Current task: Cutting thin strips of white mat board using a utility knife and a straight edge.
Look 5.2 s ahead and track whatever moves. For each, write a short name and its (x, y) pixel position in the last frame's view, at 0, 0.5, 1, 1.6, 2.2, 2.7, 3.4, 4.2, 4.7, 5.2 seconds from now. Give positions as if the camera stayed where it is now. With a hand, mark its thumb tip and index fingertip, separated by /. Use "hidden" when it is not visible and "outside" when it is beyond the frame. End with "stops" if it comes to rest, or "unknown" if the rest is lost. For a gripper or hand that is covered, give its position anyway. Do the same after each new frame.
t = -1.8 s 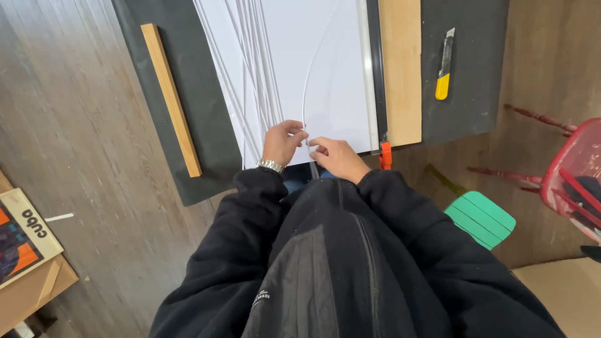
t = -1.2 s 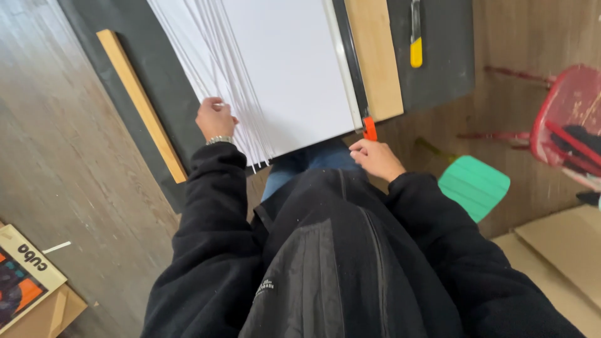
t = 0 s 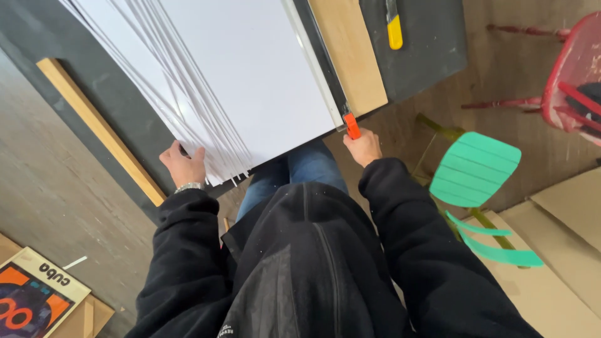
orange spring clamp: (352, 128) (412, 106) (411, 78) (382, 55) stops
white mat board sheet: (230, 75) (230, 75) (230, 75) (230, 75) (226, 72) (225, 70) (225, 64) (222, 57) outside outside
black and silver straight edge: (316, 61) (316, 61) (316, 61) (316, 61) (312, 43) (314, 41) (307, 33) (310, 34) (314, 29) (309, 24)
left hand: (201, 149)/(178, 142) (200, 145)/(181, 142) (208, 147)/(183, 145) (210, 147)/(186, 144) (195, 144)/(187, 145) (190, 148)/(189, 146) (187, 137)/(188, 136) (188, 125)/(163, 121) (296, 64)/(295, 18) (280, 35)/(311, 7)
right hand: (346, 135)/(353, 138) (406, 117)/(411, 119) (407, 93)/(423, 84) (326, 98)/(346, 75) (323, 96)/(344, 80) (323, 98)/(346, 85) (317, 85)/(338, 72) (325, 89)/(341, 70) (341, 85)/(357, 79) (338, 81)/(352, 79)

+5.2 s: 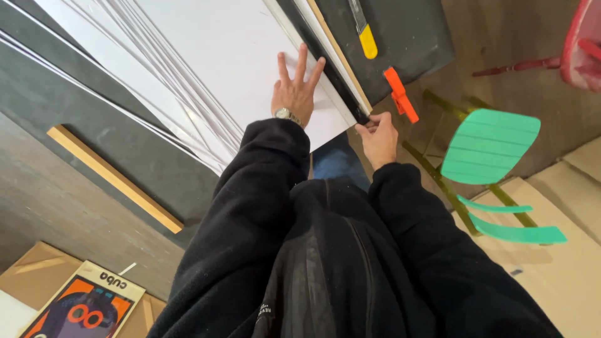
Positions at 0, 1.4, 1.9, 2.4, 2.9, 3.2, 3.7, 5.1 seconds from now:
black and silver straight edge: (321, 61) (333, 71) stops
left hand: (292, 92)/(321, 58) (318, 95)/(329, 37) stops
right hand: (357, 126)/(372, 121) (357, 121)/(360, 125) (357, 119)/(363, 117) stops

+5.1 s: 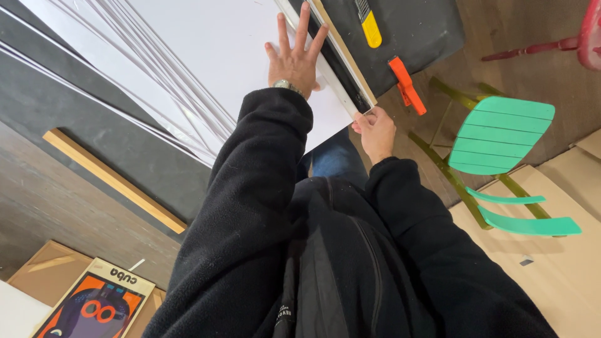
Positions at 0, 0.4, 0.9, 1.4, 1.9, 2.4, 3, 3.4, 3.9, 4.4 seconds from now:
orange spring clamp: (407, 85) (407, 85) (400, 74) (398, 112) (372, 120) (368, 109) (369, 108) (369, 110) (370, 113) (368, 129)
left hand: (316, 90)/(324, 24) (317, 88)/(324, 22) (316, 89)/(325, 22) (314, 89)/(323, 21) (314, 86)/(324, 22) (315, 86)/(324, 20) (317, 88)/(325, 21) (333, 103)/(358, 56) (335, 89)/(338, 45) outside
right hand: (358, 114)/(363, 113) (407, 101)/(425, 89) (394, 90)/(403, 90) (393, 119)/(398, 120) (370, 127)/(378, 132) (366, 119)/(375, 122) (366, 119)/(374, 120) (362, 122)/(371, 120) (366, 125)/(373, 121) (396, 68)/(411, 48)

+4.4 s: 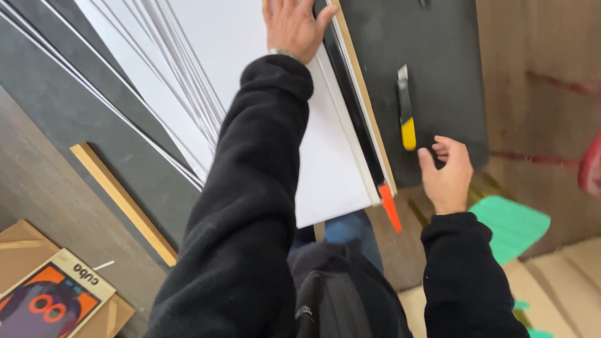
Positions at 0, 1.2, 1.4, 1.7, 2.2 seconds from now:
yellow and black utility knife: (406, 109) (423, 76) (425, 78) (426, 79) (430, 76)
left hand: (335, 9)/outside (342, 7)/outside (343, 8)/outside (346, 8)/outside (335, 58)/outside
right hand: (422, 151)/(438, 138) (419, 94)/(435, 78) (420, 96)/(436, 80) stops

